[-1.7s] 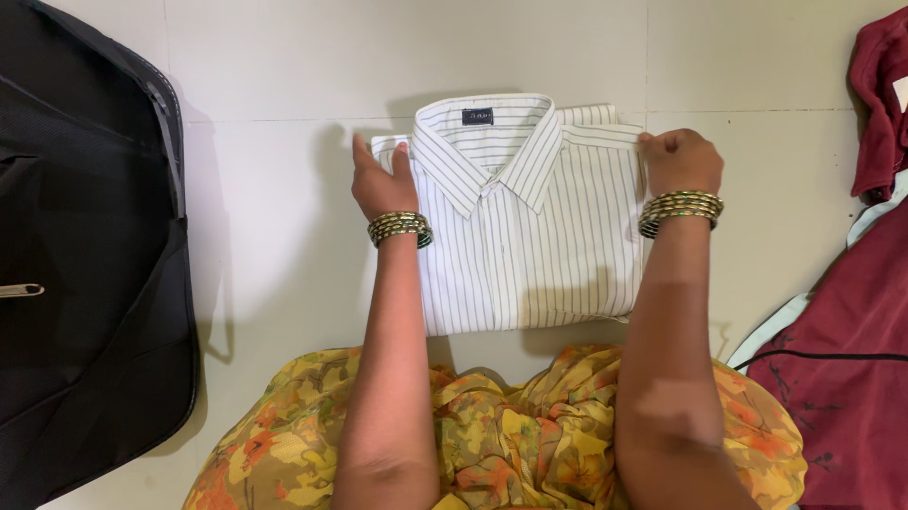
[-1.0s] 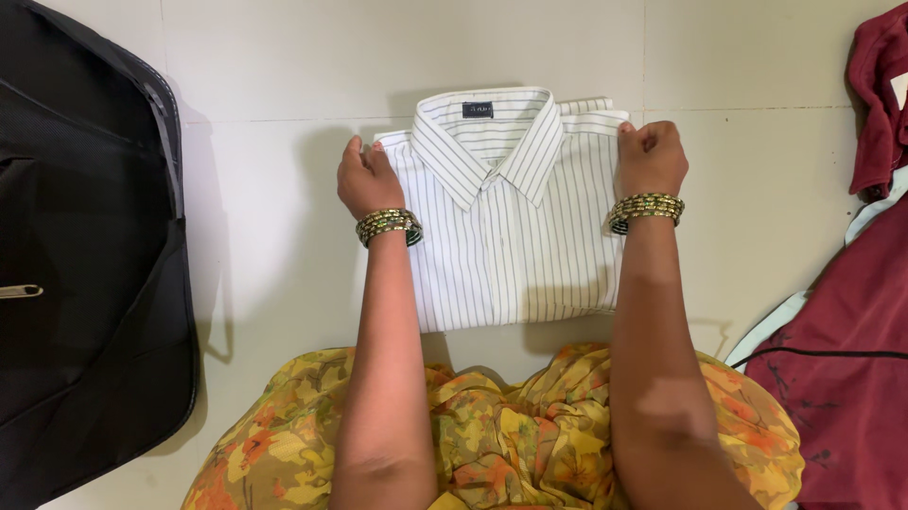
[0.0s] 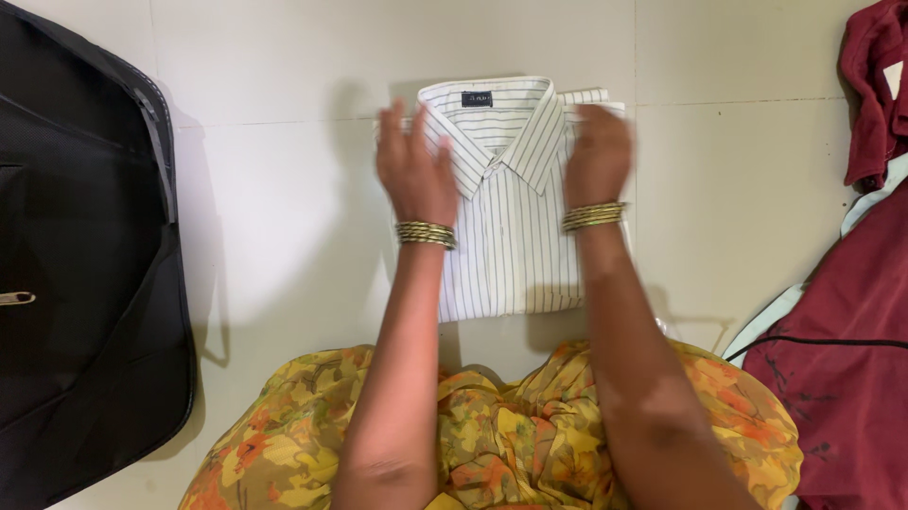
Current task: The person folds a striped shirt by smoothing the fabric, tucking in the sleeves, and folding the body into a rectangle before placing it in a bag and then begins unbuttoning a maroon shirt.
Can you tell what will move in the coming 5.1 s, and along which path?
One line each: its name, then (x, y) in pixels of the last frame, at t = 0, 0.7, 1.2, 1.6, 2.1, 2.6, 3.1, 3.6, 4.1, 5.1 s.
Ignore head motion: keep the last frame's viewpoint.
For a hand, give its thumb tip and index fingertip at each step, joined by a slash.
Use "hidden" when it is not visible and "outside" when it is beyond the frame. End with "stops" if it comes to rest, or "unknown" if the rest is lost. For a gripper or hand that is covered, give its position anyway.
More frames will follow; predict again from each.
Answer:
white pinstriped shirt: (504, 207) (512, 197) (507, 191) (517, 196) (484, 205) (480, 197) (482, 198) (504, 199) (513, 196) (508, 203)
left hand: (443, 141)/(414, 105) (451, 176)/(412, 138) (479, 226)/(448, 183) (492, 217)/(466, 188) (606, 128)/(602, 108) (606, 114)/(594, 107) (589, 99)/(581, 92) (526, 248)/(520, 236) (512, 251)/(482, 207) (421, 188)/(362, 166)
right hand: (587, 124)/(581, 106) (607, 156)/(654, 128) (534, 203)/(572, 164) (657, 229)/(661, 223) (606, 296)/(618, 281) (600, 298)/(616, 287) (610, 285)/(634, 277) (547, 237)/(530, 230) (517, 250)/(520, 209) (604, 173)/(652, 140)

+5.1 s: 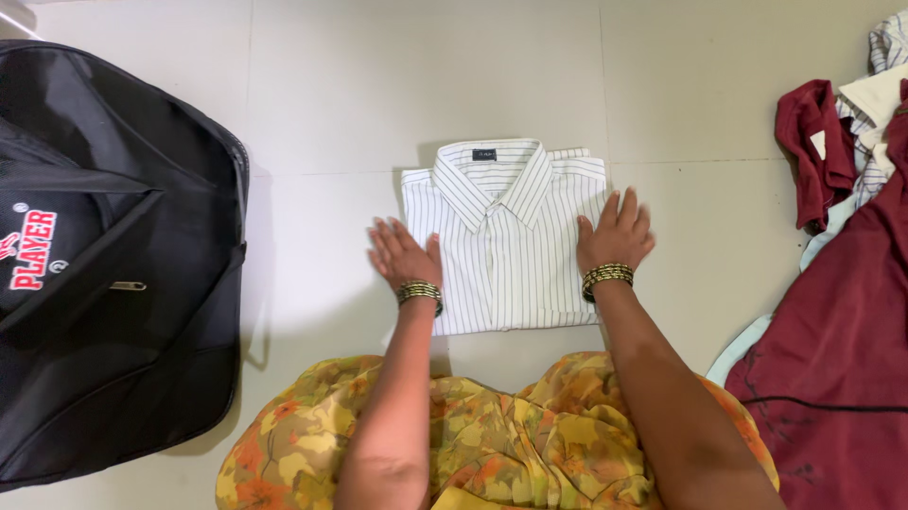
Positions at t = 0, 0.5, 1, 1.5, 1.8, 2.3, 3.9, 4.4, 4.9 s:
white pinstriped shirt: (504, 242) (512, 279) (433, 356) outside outside outside hidden hidden hidden
maroon shirt with grey yoke: (844, 333) (844, 333) (844, 333) (844, 333) (844, 333) (844, 333) (844, 333) outside outside
left hand: (434, 232)/(388, 215) (455, 274)/(418, 227) (461, 326)/(459, 316) outside outside outside (144, 226)/(98, 198) (459, 318)/(455, 293) (441, 322)/(444, 302)
right hand: (581, 217)/(618, 190) (569, 264)/(582, 254) (471, 402)/(461, 379) (571, 413)/(570, 384) (555, 393)/(552, 371) (557, 381)/(552, 364) (532, 385)/(529, 370) (834, 347)/(894, 372) (849, 371)/(858, 368)

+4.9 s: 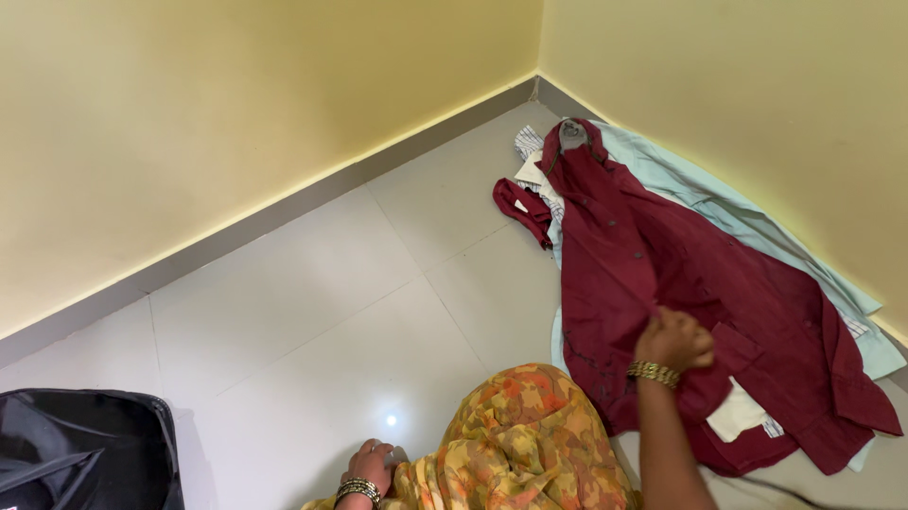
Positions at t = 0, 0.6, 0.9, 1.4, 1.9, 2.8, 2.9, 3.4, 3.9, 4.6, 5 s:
maroon shirt with grey yoke: (681, 290) (655, 284) (507, 409) (477, 410) (436, 348) (391, 339) (395, 339) (431, 352) (442, 350) (440, 365) (425, 363)
left hand: (392, 468)/(389, 449) (385, 434)/(377, 424) (372, 421)/(376, 412) (350, 426)/(360, 417) (291, 383)/(268, 364) (311, 411)/(266, 440) (310, 417)/(285, 455) (407, 436)/(414, 406) (345, 421)/(327, 429) (378, 423)/(369, 421) (275, 409)/(283, 405)
right hand: (656, 315)/(662, 310) (518, 261)/(514, 249) outside (525, 412)/(534, 360) (499, 285)/(501, 288) (389, 400)/(364, 384) (393, 387)/(370, 379) (440, 394)/(447, 397) (384, 378)/(378, 352) (440, 319)/(427, 314) (505, 277)/(497, 277)

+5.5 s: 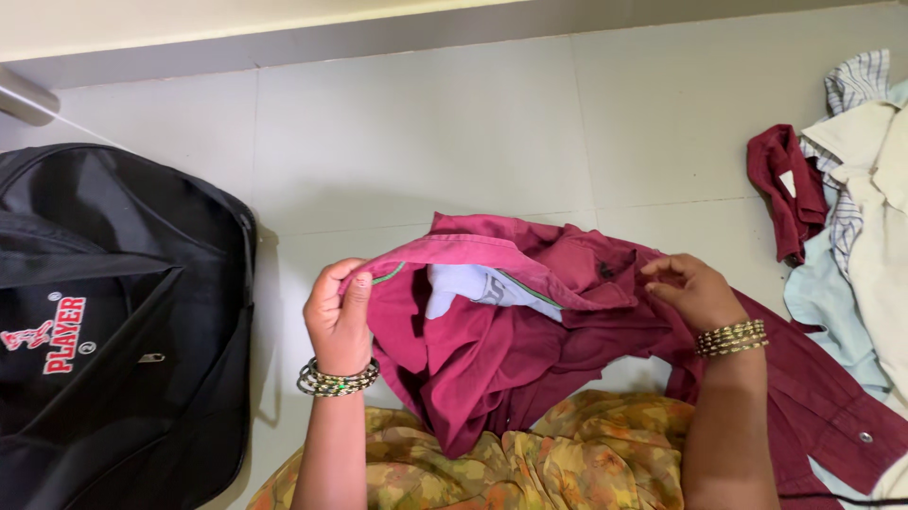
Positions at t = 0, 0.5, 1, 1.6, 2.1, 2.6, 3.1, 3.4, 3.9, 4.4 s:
maroon shirt with grey yoke: (567, 333) (559, 330) (563, 328) (591, 318) (591, 322) (594, 352) (566, 344) (561, 345) (570, 337) (577, 341)
left hand: (366, 276)/(367, 266) (359, 261)/(354, 257) (376, 272)/(367, 268) (490, 317)/(516, 286) (518, 345)/(518, 338) (421, 322)/(410, 315) (397, 272)/(387, 266) (398, 307)/(379, 306) (452, 272)/(452, 262) (456, 297)/(470, 283)
right hand: (650, 294)/(646, 276) (607, 281)/(609, 261) (743, 242)/(748, 248) (683, 451)/(674, 448) (794, 456)/(767, 444) (673, 242)/(679, 239) (650, 244)/(651, 236) (647, 280)/(640, 276) (571, 264)/(570, 254) (568, 295)/(554, 284)

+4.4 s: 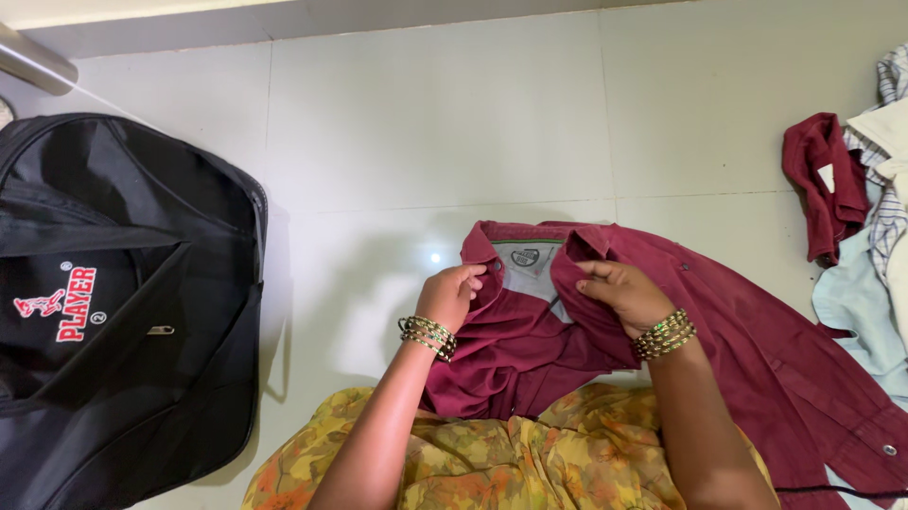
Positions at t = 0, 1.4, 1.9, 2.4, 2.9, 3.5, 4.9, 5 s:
maroon shirt with grey yoke: (589, 333) (609, 312) (619, 309) (681, 370) (723, 443) (662, 377) (618, 346) (619, 347)
left hand: (467, 283)/(481, 269) (489, 283)/(499, 269) (494, 276)/(496, 273) (480, 330)/(473, 336) (459, 378)/(451, 383) (493, 333)/(487, 329) (520, 331)/(506, 337) (517, 333)/(505, 339)
right hand: (582, 287)/(568, 275) (509, 295)/(540, 288) (551, 296)/(552, 288) (619, 352)/(631, 348) (637, 375)/(650, 373) (566, 328)/(586, 304) (535, 337)/(545, 338) (537, 335)/(546, 334)

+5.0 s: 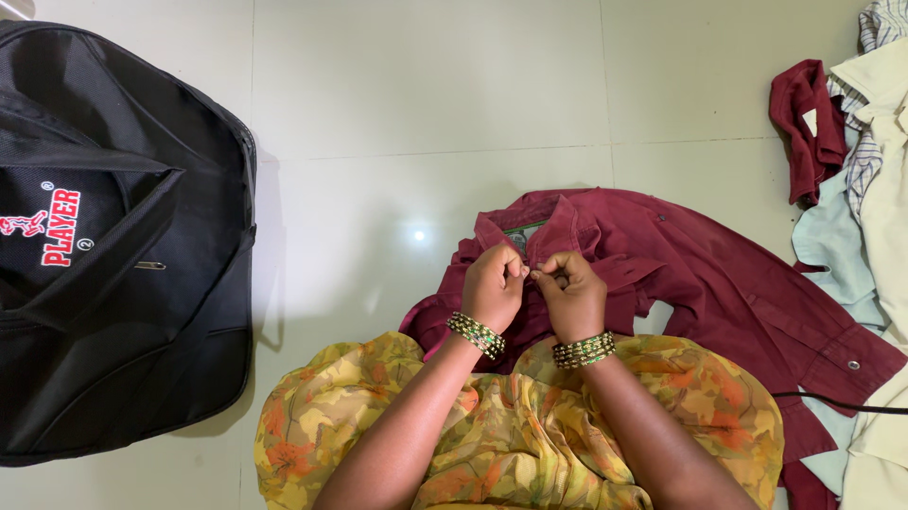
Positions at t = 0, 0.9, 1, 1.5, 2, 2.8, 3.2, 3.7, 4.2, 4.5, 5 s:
left hand: (522, 267)/(512, 271) (516, 265)/(506, 270) (522, 266)/(506, 271) (520, 269)/(505, 272) (513, 264)/(497, 272) (512, 262)/(494, 271) (513, 261)/(492, 264) (456, 221)/(447, 221) (466, 268)/(457, 258) (473, 257)/(469, 250) (512, 262)/(510, 254)
right hand: (538, 273)/(547, 271) (533, 269)/(550, 268) (532, 269)/(549, 269) (531, 274)/(543, 269) (527, 274)/(542, 272) (530, 267)/(528, 267) (533, 264)/(536, 265) (534, 257)/(534, 248) (521, 259)/(525, 252) (526, 259)/(533, 254) (520, 256)/(517, 255)

